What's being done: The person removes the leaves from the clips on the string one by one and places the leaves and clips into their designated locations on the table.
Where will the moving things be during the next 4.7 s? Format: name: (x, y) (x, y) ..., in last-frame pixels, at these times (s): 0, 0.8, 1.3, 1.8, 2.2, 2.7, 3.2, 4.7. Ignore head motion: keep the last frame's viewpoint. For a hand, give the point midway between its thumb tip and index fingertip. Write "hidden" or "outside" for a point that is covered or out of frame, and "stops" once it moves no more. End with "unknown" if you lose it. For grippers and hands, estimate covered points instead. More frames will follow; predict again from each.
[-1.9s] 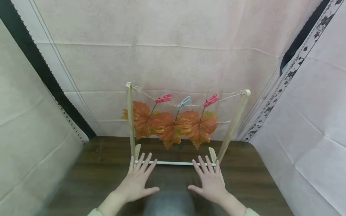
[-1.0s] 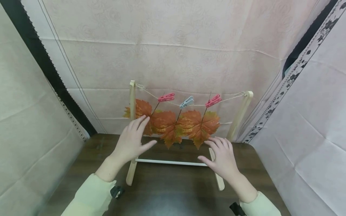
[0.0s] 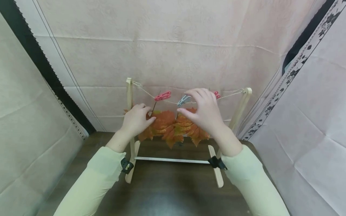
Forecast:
orange maple leaf: (146, 127) (150, 140) (147, 141) (141, 140) (141, 137) (138, 138) (136, 139) (108, 176)
pink clothespin: (163, 96) (162, 95) (161, 97) (161, 98) (163, 97) (164, 92) (167, 90) (200, 131)
left hand: (152, 115) (155, 122) (154, 123) (151, 122) (148, 122) (147, 122) (145, 123) (114, 167)
right hand: (179, 102) (161, 92) (163, 95) (164, 97) (166, 96) (168, 92) (171, 89) (204, 131)

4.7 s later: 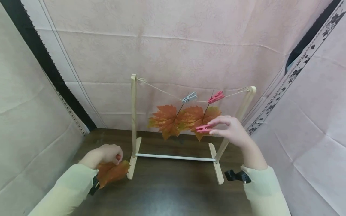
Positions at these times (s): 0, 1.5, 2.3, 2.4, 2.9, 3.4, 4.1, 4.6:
orange maple leaf: (112, 172) (112, 172) (110, 175) (110, 175) (120, 178) stops
pink clothespin: (204, 128) (228, 180) (226, 185) stops
left hand: (116, 163) (121, 172) (121, 179) (123, 177) (135, 151) (150, 128) (160, 111) (164, 108)
right hand: (207, 129) (229, 184) (228, 189) (228, 187) (236, 166) (244, 140) (234, 106) (216, 94)

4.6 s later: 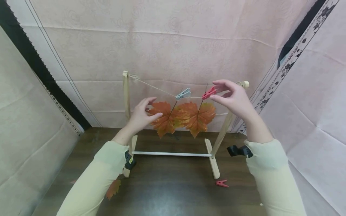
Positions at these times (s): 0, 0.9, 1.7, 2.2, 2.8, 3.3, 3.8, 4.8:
orange maple leaf: (164, 118) (167, 121) (169, 123) (164, 123) (161, 123) (158, 124) (155, 127) (146, 134)
light blue clothespin: (183, 94) (183, 94) (182, 94) (182, 96) (182, 97) (181, 98) (183, 92) (192, 92)
left hand: (158, 106) (166, 108) (171, 113) (171, 114) (170, 114) (168, 116) (163, 118) (156, 127)
right hand: (210, 90) (186, 89) (185, 90) (184, 95) (185, 96) (185, 97) (188, 91) (197, 91)

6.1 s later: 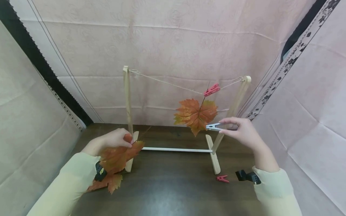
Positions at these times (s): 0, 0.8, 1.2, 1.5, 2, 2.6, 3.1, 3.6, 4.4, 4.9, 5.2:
orange maple leaf: (119, 156) (115, 171) (113, 180) (109, 186) (107, 188) (104, 191) (87, 188) stops
light blue clothespin: (214, 127) (218, 144) (220, 152) (222, 160) (222, 176) (223, 185) stops
left hand: (131, 146) (125, 165) (121, 174) (115, 181) unknown
right hand: (218, 127) (222, 145) (224, 153) (225, 162) (225, 176) (225, 186) (225, 186) (231, 158) (236, 114) (231, 98) (224, 91)

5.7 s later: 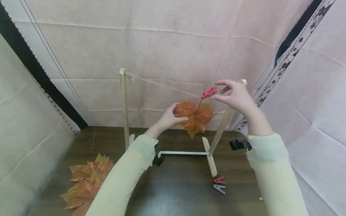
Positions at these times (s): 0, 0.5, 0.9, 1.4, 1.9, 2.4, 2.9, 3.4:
orange maple leaf: (194, 118) (194, 119) (188, 116) (187, 115) (183, 116) (182, 118) (169, 133) (149, 148)
pink clothespin: (209, 93) (208, 92) (208, 94) (209, 94) (212, 87) (220, 85) (221, 102) (220, 122)
left hand: (184, 111) (183, 117) (181, 116) (180, 115) (179, 116) (175, 118) (162, 131) (144, 141)
right hand: (213, 90) (209, 89) (210, 91) (212, 93) (217, 86) (225, 84) (226, 101) (224, 121)

